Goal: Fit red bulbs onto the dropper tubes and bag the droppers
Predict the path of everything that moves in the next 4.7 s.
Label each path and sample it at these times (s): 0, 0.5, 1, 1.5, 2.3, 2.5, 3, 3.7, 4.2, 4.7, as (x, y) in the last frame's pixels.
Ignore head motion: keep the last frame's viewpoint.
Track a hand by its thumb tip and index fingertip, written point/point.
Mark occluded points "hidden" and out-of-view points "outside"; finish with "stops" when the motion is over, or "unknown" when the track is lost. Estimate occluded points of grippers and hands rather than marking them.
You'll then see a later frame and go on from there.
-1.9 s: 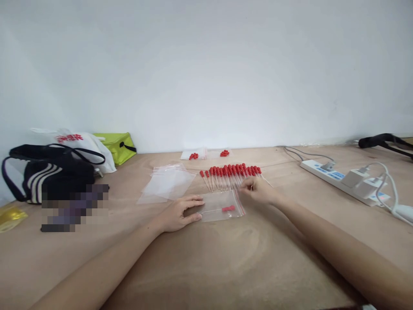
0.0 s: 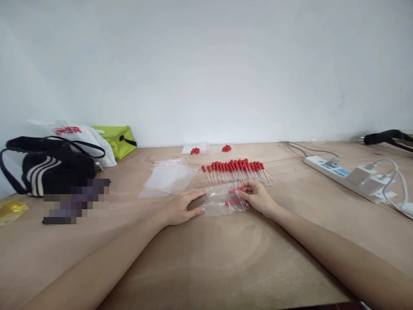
red-bulb dropper: (232, 191) (224, 199) (224, 199) (224, 199) (224, 199) (224, 199) (224, 199) (224, 199) hidden hidden
red-bulb dropper: hidden hidden (238, 163) (253, 180) (228, 192) (224, 195) (224, 195) (224, 195) hidden hidden
red-bulb dropper: hidden hidden hidden hidden hidden hidden (231, 167) (243, 183) (225, 192) (222, 194)
left hand: (204, 210)/(209, 192) (204, 210)/(208, 199) (203, 210)/(204, 202) (204, 209)/(208, 193) (203, 209)/(210, 195) (203, 209)/(210, 196) (202, 209)/(210, 197) (202, 208)/(209, 192) stops
right hand: (235, 193)/(239, 191) (242, 171)/(242, 167) (241, 168)/(241, 158) (250, 178)/(257, 174) (234, 188)/(235, 196) (237, 189)/(236, 195) (233, 171)/(233, 163) (248, 177)/(249, 176) (233, 187)/(234, 189) (233, 191)/(234, 195)

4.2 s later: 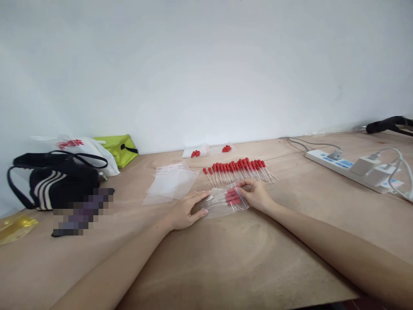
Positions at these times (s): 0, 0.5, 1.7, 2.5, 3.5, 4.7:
clear zip bag: (226, 201) (225, 202) (227, 201) (227, 202) (227, 201) (192, 181)
red-bulb dropper: hidden hidden (254, 160) (239, 186) (224, 193) hidden
left hand: (207, 211)/(212, 194) (207, 211)/(213, 194) (207, 211)/(212, 197) (208, 211)/(212, 195) (208, 210)/(214, 198) (178, 182)/(182, 180)
right hand: (235, 188)/(236, 189) (236, 192)/(237, 196) (252, 165)/(257, 150) (240, 185)/(246, 182) (235, 192)/(244, 194) (200, 187)/(200, 178)

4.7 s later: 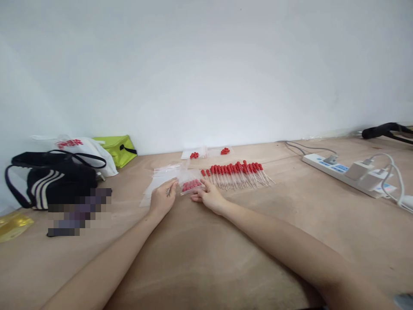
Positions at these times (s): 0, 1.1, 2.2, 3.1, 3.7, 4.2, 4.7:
clear zip bag: (165, 185) (217, 204) (219, 206) (220, 205) (224, 205) stops
red-bulb dropper: hidden hidden (246, 168) (253, 180) (233, 199) (225, 206) (224, 206)
left hand: (176, 183)/(180, 182) (211, 224)/(219, 213) (204, 215)/(210, 201) (203, 217)/(211, 204) (206, 216)/(211, 200) (208, 216)/(212, 200) (207, 213)/(212, 206)
right hand: (198, 189)/(199, 180) (237, 201)/(235, 205) (242, 179)/(241, 179) (248, 180)/(258, 166) (238, 201)/(242, 195) (234, 206)/(237, 205) (247, 168)/(250, 164)

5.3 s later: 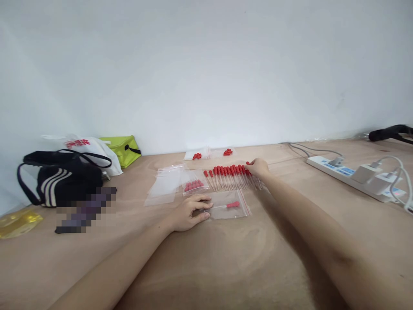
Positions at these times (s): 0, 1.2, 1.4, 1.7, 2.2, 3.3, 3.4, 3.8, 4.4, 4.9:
red-bulb dropper: (252, 165) (230, 201) (227, 206) stops
red-bulb dropper: hidden hidden hidden hidden (265, 167) (239, 196) (236, 199) (228, 204) stops
red-bulb dropper: hidden hidden hidden hidden hidden hidden hidden hidden (268, 172) (263, 181)
left hand: (209, 215)/(214, 208) (209, 216)/(214, 198) (210, 216)/(216, 201) (210, 217)/(216, 204) (211, 217)/(217, 206) (211, 217)/(215, 198) (211, 217)/(215, 198) (211, 217)/(216, 203) (210, 217)/(216, 207) (211, 217)/(216, 206)
right hand: (246, 168)/(249, 170) (238, 198)/(241, 205) (245, 189)/(249, 196) (256, 175)/(257, 171) (258, 172)/(265, 159) (239, 197)/(246, 194) (237, 198)/(244, 197) (247, 186)/(247, 190) (263, 172)/(266, 171) (258, 177)/(266, 172)

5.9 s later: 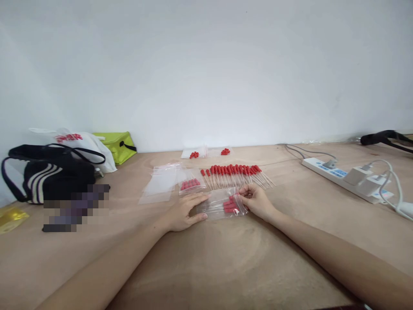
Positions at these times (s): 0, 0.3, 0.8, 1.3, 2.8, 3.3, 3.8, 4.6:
red-bulb dropper: hidden hidden (261, 175) (260, 174) (249, 183) (240, 187) (227, 196) (222, 194)
right hand: (234, 196)/(240, 195) (238, 190)/(237, 195) (256, 178)/(258, 177) (254, 176)/(260, 184) (245, 182)/(254, 177) (243, 184)/(245, 182) (236, 196)/(236, 188) (229, 192)/(230, 187)

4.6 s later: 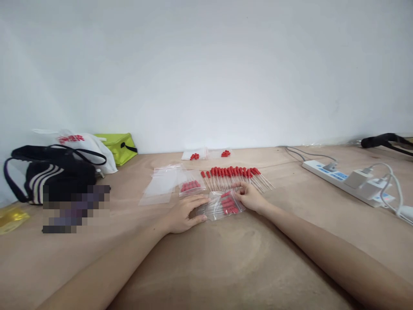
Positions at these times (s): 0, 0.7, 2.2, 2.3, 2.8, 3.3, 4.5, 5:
clear zip bag: (223, 206) (223, 207) hidden (193, 182) stops
clear zip bag: hidden hidden (159, 184) (160, 184) (207, 193) (216, 210) stops
red-bulb dropper: hidden hidden hidden hidden hidden (262, 178) (250, 189) (257, 185)
left hand: (206, 218)/(211, 200) (206, 219)/(211, 201) (167, 189)/(164, 192) (165, 188)/(164, 192) (198, 204)/(206, 193) (205, 222)/(215, 211) (206, 220)/(213, 209) (206, 222)/(213, 208)
right hand: (229, 195)/(231, 189) (230, 197)/(236, 201) unknown

